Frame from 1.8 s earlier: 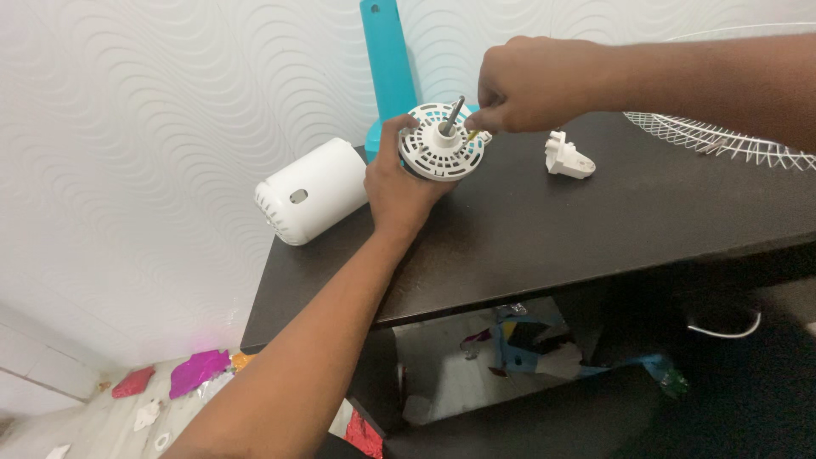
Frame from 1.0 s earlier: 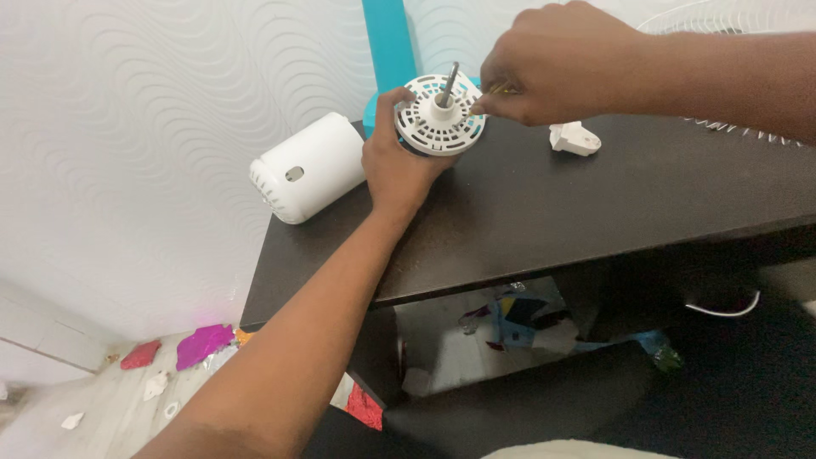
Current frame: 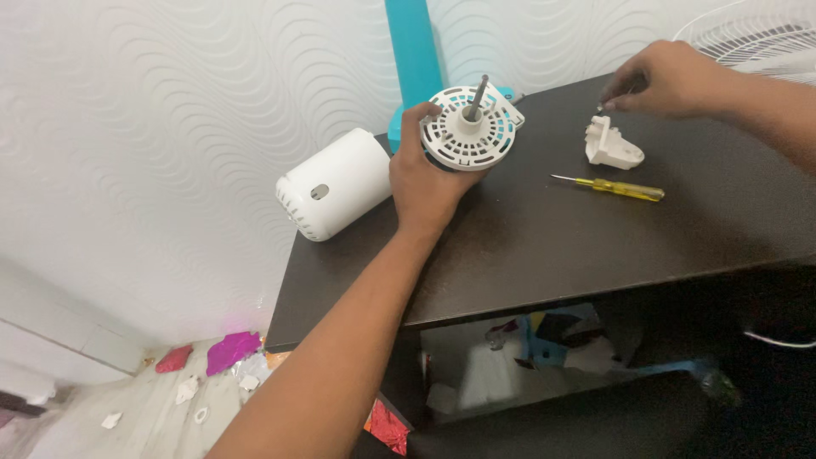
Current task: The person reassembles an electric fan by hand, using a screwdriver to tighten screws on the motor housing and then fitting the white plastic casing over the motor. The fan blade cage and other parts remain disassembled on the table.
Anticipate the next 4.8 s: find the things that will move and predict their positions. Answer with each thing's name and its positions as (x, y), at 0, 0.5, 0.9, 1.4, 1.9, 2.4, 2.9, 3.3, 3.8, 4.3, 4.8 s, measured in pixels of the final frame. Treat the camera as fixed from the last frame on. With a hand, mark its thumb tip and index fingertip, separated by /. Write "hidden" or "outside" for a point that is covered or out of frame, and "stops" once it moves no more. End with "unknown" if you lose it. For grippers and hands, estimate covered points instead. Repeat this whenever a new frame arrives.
small metal screw: hidden hidden (542, 66) (489, 87) (487, 97) (478, 103) (470, 109) (463, 113) (460, 109) hidden hidden
right hand: (614, 106)/(612, 98) (609, 121)/(600, 114) (555, 78)/(559, 65) (496, 95)/(499, 81) (493, 97)/(499, 75) (506, 107)/(499, 88) (483, 105)/(486, 86) (470, 113)/(482, 99) (467, 103)/(474, 84) (478, 103)/(472, 90) (484, 100)/(462, 99)

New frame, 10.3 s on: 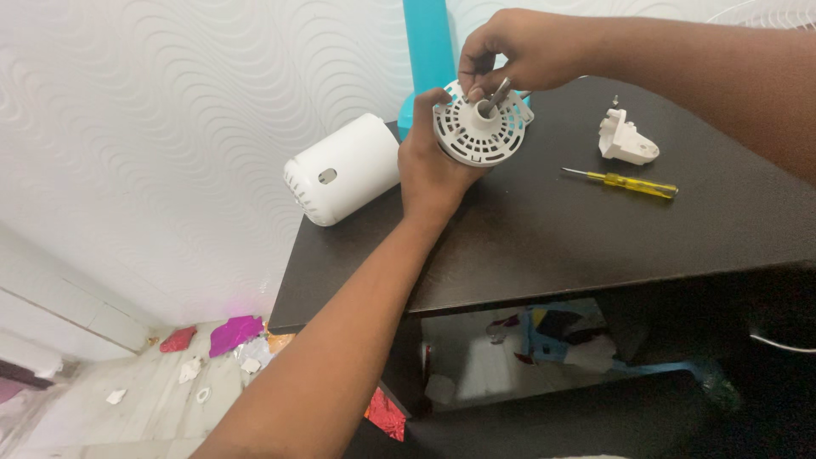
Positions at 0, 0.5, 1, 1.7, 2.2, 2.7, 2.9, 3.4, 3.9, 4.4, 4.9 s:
fan motor with white vented front plate: (481, 122) (479, 124) (478, 124) (489, 133) (486, 131) (486, 133) (485, 132) (489, 133) stops
yellow screwdriver: (624, 181) (624, 181) (624, 181) (603, 176) (582, 115) (536, 88) (535, 89) (529, 95) (531, 100) (537, 97) (539, 102)
small metal screw: (467, 98) (464, 98) (462, 99) (486, 109) (482, 107) (481, 109) (481, 109) (484, 112) stops
left hand: (502, 147)/(446, 98) (502, 149)/(444, 97) (500, 149)/(444, 99) (502, 161)/(462, 102) (500, 162)/(458, 101) (502, 159)/(458, 102) (502, 156)/(458, 101) (502, 159)/(463, 100) stops
right hand: (481, 96)/(474, 88) (476, 100)/(475, 88) (471, 96)/(473, 84) (587, 195)/(594, 160) (560, 117)/(561, 108) (530, 97)/(530, 81) (527, 100)/(529, 85) (515, 93)/(525, 80) (528, 91)/(561, 96) (537, 94)/(565, 89) (532, 102)/(556, 92)

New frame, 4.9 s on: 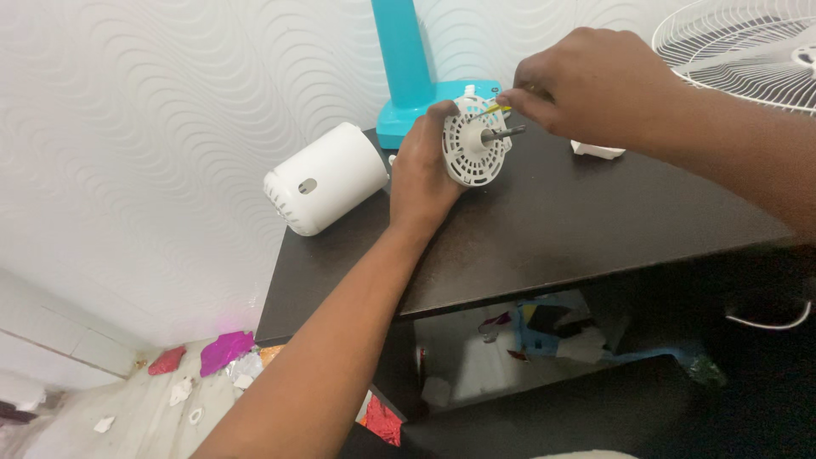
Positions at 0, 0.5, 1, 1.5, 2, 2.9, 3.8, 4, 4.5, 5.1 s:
yellow screwdriver: (519, 103) (521, 107) (523, 106) (525, 109) (529, 115) (529, 118) (531, 112) (531, 116) (533, 114) (532, 107)
left hand: (481, 162)/(449, 105) (481, 161)/(455, 109) (483, 161)/(458, 109) (483, 160)/(462, 111) (481, 161)/(466, 110) stops
right hand: (512, 103)/(535, 92) (519, 105)/(548, 98) (523, 107)/(546, 96) (522, 112)/(541, 95) (527, 118)/(542, 97) (528, 123)/(552, 108) (540, 122)/(543, 102) (527, 118)/(556, 116) (520, 107)/(548, 110) (524, 118)/(537, 95)

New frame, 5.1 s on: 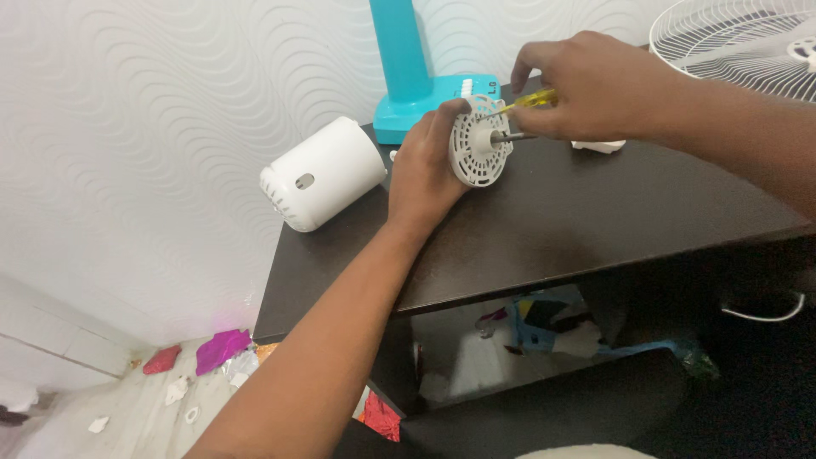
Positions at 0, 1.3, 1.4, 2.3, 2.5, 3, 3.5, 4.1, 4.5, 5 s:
fan motor with white vented front plate: (478, 140) (471, 143) (470, 143) (472, 143) (472, 141) (481, 142) (486, 138) (471, 126) (462, 123) (466, 117)
yellow screwdriver: (528, 101) (522, 107) (525, 103) (526, 107) (525, 107) (577, 127) (579, 159) stops
small metal screw: hidden hidden hidden hidden hidden (585, 90) (585, 90) (585, 92) (578, 52) (510, 63)
left hand: (486, 161)/(465, 104) (475, 155)/(460, 104) (474, 155)/(459, 105) (475, 155)/(461, 105) (482, 157)/(461, 106) (488, 157)/(469, 107) (492, 157)/(474, 104) (488, 154)/(444, 96) (485, 146)/(429, 91) (488, 155)/(433, 90)
right hand: (520, 112)/(533, 89) (526, 118)/(528, 93) (520, 112)/(535, 94) (534, 121)/(539, 94) (528, 117)/(544, 105) (573, 131)/(592, 123) (589, 116)/(604, 107) (588, 93)/(601, 81) (582, 56)/(592, 58) (519, 65)/(531, 57)

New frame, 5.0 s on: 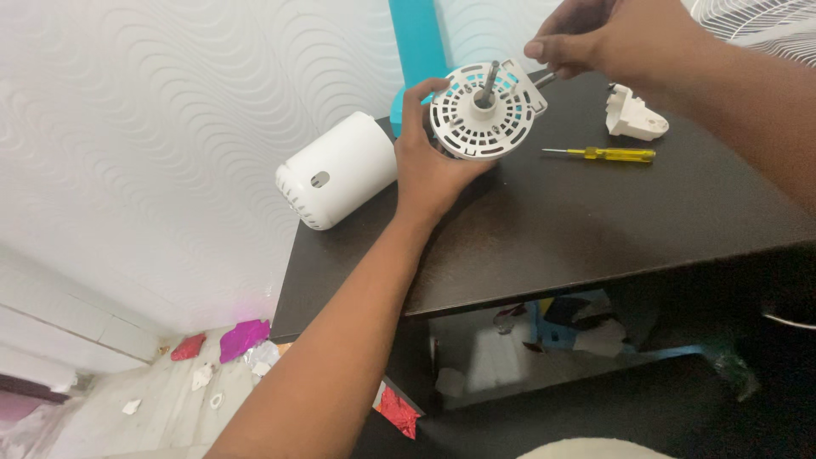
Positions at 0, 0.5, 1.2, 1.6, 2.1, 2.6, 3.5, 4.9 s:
yellow screwdriver: (602, 153) (602, 153) (602, 153) (602, 153) (602, 153) (602, 153) (586, 151) (548, 88)
small metal screw: (527, 54) (508, 87) (494, 94) (494, 93) (498, 83) (497, 89) hidden hidden
right hand: (537, 55)/(549, 46) (519, 91)/(519, 75) (504, 98)/(499, 82) (501, 98)/(498, 81) (509, 92)/(510, 72) (508, 94)/(508, 80) (588, 160)/(591, 132) (540, 103)/(543, 81)

